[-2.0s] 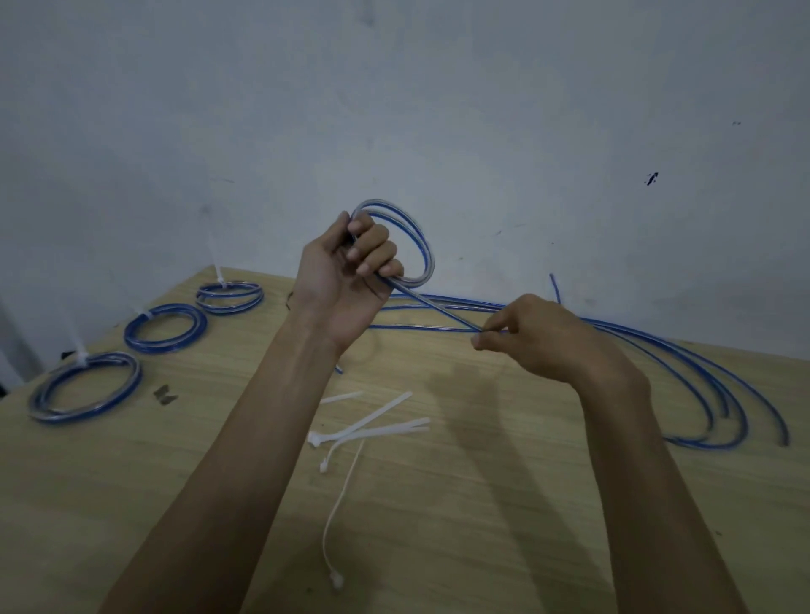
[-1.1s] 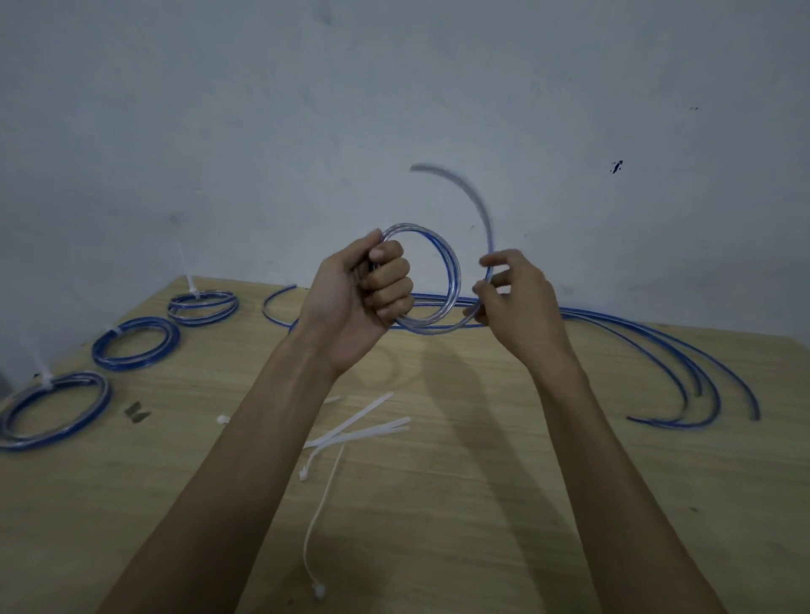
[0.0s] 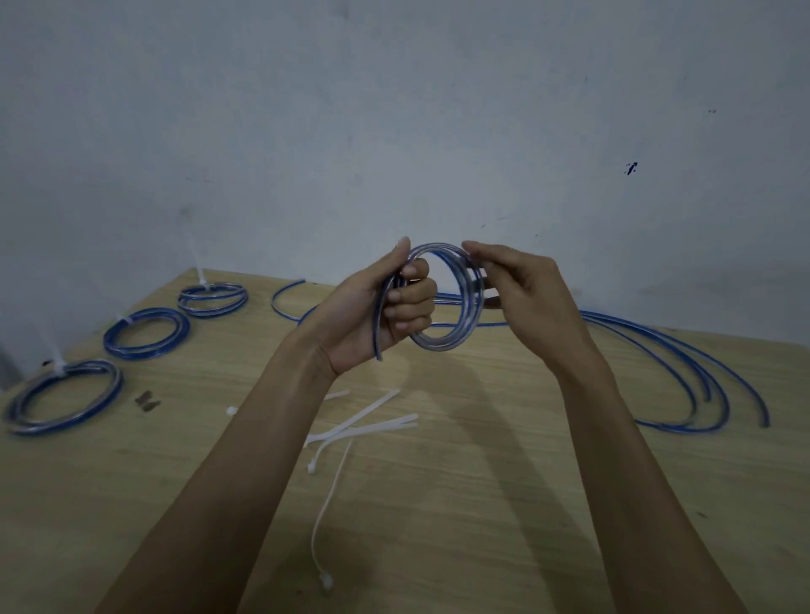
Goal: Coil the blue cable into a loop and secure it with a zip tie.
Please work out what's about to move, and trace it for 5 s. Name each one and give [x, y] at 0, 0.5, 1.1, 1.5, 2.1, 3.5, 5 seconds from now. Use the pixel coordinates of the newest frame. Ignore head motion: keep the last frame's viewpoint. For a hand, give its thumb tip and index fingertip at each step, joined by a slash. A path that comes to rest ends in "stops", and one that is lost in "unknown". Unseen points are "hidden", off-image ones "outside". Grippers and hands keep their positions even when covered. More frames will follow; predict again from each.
blue cable: [437, 296] [382, 265] [393, 263] [387, 277] [401, 291] [329, 292] [398, 322]
white zip tie: [334, 395] [334, 395] [334, 395] [334, 395] [334, 395] [266, 410] [413, 269]
left hand: [413, 244]/[409, 278] [359, 228]/[371, 252] [352, 226]/[357, 251] [357, 234]/[358, 247] [380, 242]/[379, 258] [317, 240]/[298, 278] [401, 264]/[410, 278]
right hand: [490, 262]/[466, 244] [361, 324]/[389, 342] [409, 306]/[420, 306] [395, 301]/[397, 302] [420, 285]/[422, 314] [307, 403]/[303, 400] [429, 255]/[420, 261]

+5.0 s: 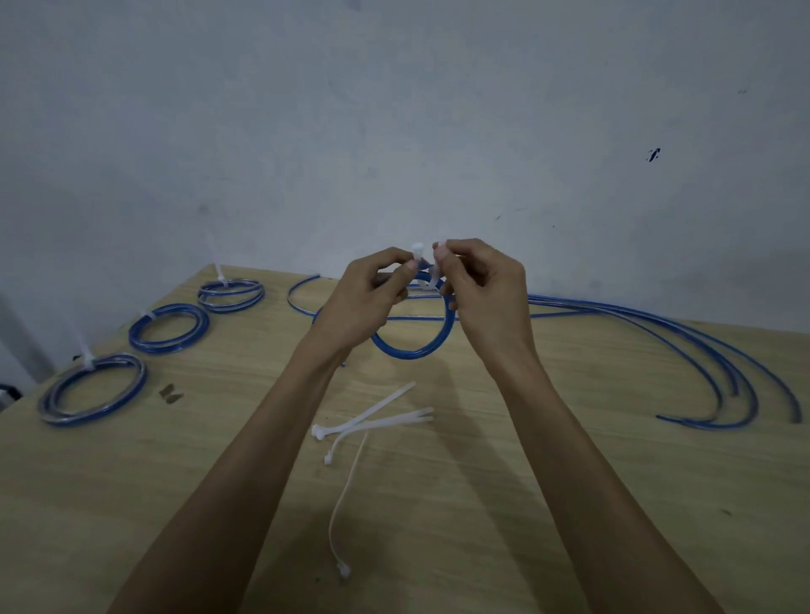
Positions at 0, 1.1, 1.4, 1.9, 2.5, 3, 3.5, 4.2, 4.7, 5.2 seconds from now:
blue cable: [413, 317] [417, 320] [416, 321] [417, 324] [419, 335] [427, 345] [423, 340] [420, 343] [428, 343] [440, 347]
white zip tie: [427, 263] [434, 268] [436, 263] [430, 279] [443, 283] [455, 280] [447, 278] [451, 282] [461, 281] [470, 280]
left hand: [414, 258]/[423, 272] [426, 269]/[436, 277] [430, 269]/[441, 279] [426, 268]/[440, 280] [439, 280]/[445, 298] [442, 282]/[449, 310] [437, 275]/[442, 304] [441, 281]/[452, 301] [443, 282]/[446, 299] [462, 283]/[467, 297]
right hand: [442, 249]/[434, 255] [436, 267]/[429, 274] [440, 263]/[428, 257] [437, 258]/[426, 265] [464, 249]/[456, 261] [493, 237]/[484, 244] [468, 252]/[459, 260] [477, 244]/[469, 252] [472, 256]/[470, 269] [473, 252]/[473, 262]

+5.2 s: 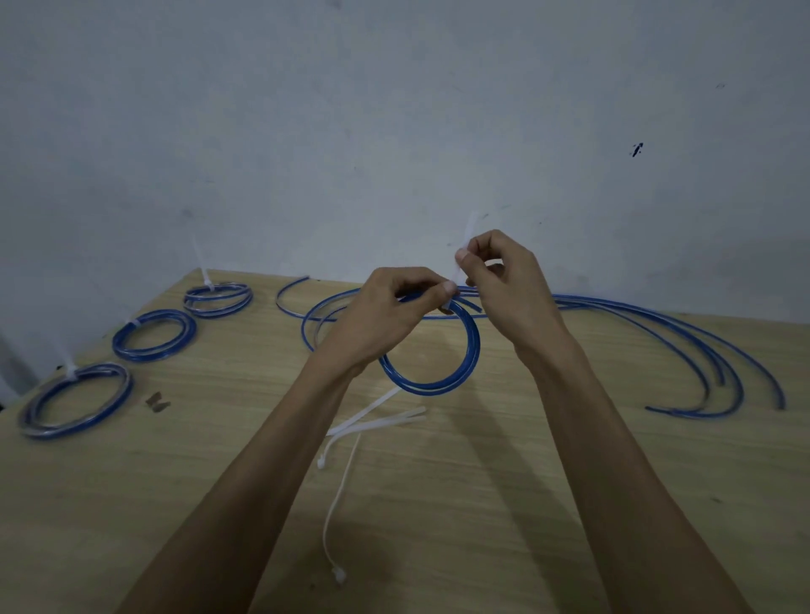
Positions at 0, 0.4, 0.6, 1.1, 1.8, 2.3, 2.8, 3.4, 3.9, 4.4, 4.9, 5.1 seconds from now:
blue cable: [430, 346] [425, 345] [427, 345] [427, 349] [410, 345] [420, 354] [349, 317] [208, 272] [212, 288] stops
white zip tie: [457, 277] [453, 276] [447, 280] [444, 285] [418, 294] [434, 294] [346, 258] [180, 242] [192, 263] [196, 264] [204, 264] [204, 264]
left hand: [450, 281]/[456, 294] [444, 283]/[449, 301] [433, 294]/[445, 303] [430, 300]/[444, 300] [407, 300]/[420, 311] [422, 304]/[432, 322] [347, 271]/[349, 280] [180, 274]/[185, 256] [185, 289]/[192, 289] [194, 266]/[192, 268] [317, 304]/[317, 302] [313, 320]/[301, 315]
right hand: [460, 249]/[461, 260] [460, 251]/[458, 261] [461, 255]/[457, 265] [456, 259]/[452, 270] [433, 266]/[428, 277] [449, 266]/[443, 275] [372, 294]/[380, 274] [233, 267]/[244, 267] [232, 290]/[238, 296] [241, 277]/[255, 280] [366, 299]/[357, 301] [378, 313]/[372, 317]

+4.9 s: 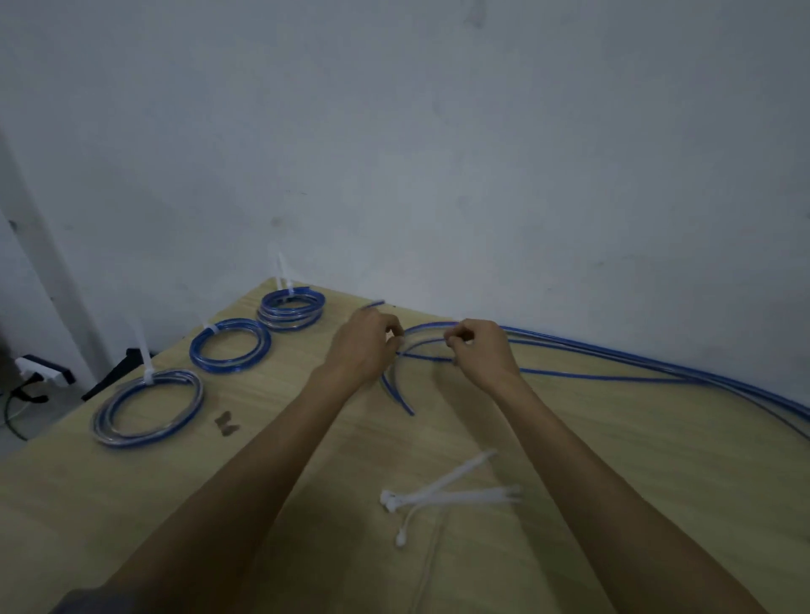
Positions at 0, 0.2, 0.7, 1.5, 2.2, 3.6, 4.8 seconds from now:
blue cable: [620, 358] [620, 358] [616, 356] [571, 339] [506, 374] [471, 338] [560, 332]
left hand: [398, 336]/[398, 334] [391, 353]/[379, 345] [452, 313]/[447, 318] [495, 290]/[476, 319] [486, 265]/[501, 292] [468, 250]/[483, 277] [536, 322]/[535, 367]
right hand: [452, 339]/[441, 340] [466, 358]/[458, 361] [448, 341]/[437, 363] [655, 317]/[618, 323] [498, 329]/[490, 322] [477, 358]/[466, 379] [573, 350]/[573, 319]

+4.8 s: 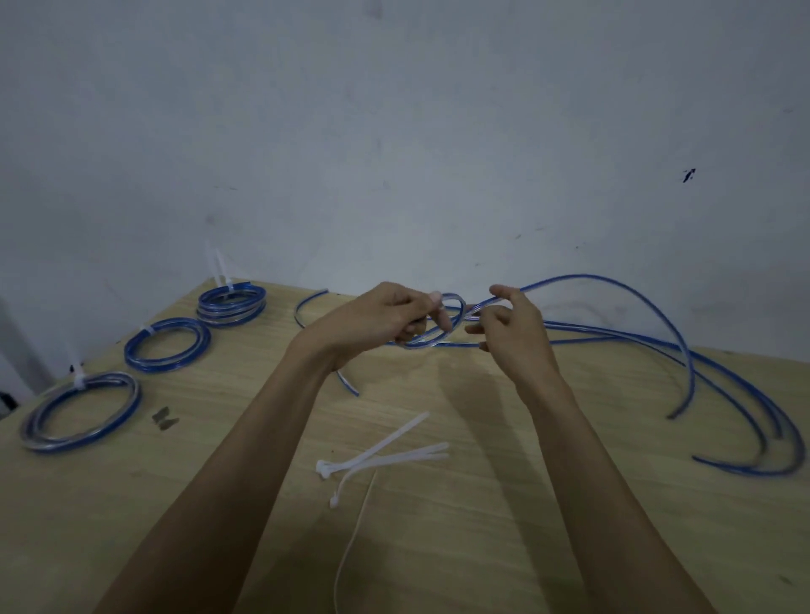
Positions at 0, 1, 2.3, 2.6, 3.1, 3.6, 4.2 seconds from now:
blue cable: [487, 304] [483, 321] [409, 266] [392, 257] [348, 239] [360, 239] [374, 243]
left hand: [442, 291]/[447, 332] [436, 320]/[415, 343] [385, 220]/[410, 250] [362, 221]/[372, 250] [318, 229]/[299, 237] [315, 199]/[336, 226] [334, 204]/[340, 229]
right hand: [489, 316]/[489, 289] [516, 339]/[525, 360] [415, 281]/[399, 313] [392, 298]/[397, 333] [464, 305]/[464, 325] [478, 288]/[474, 304] [438, 274]/[435, 282]

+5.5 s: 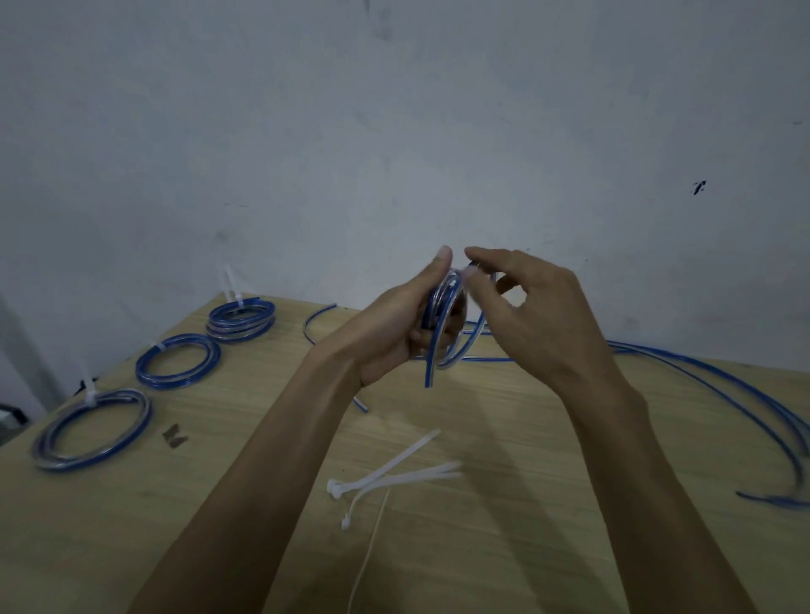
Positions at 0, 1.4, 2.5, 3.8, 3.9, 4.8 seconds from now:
blue cable: [453, 317] [452, 351] [442, 345] [370, 337] [369, 335] [364, 329]
white zip tie: [394, 461] [394, 461] [394, 461] [334, 480] [328, 481] [421, 300]
left hand: [454, 250]/[459, 313] [425, 295]/[440, 291] [439, 272]/[435, 311] [350, 287]/[349, 316] [346, 285]/[347, 315] [336, 275]/[343, 309]
right hand: [472, 266]/[465, 244] [474, 284]/[453, 298] [458, 300]/[457, 304] [330, 481]/[334, 470] [325, 475]/[333, 463] [452, 283]/[439, 284]

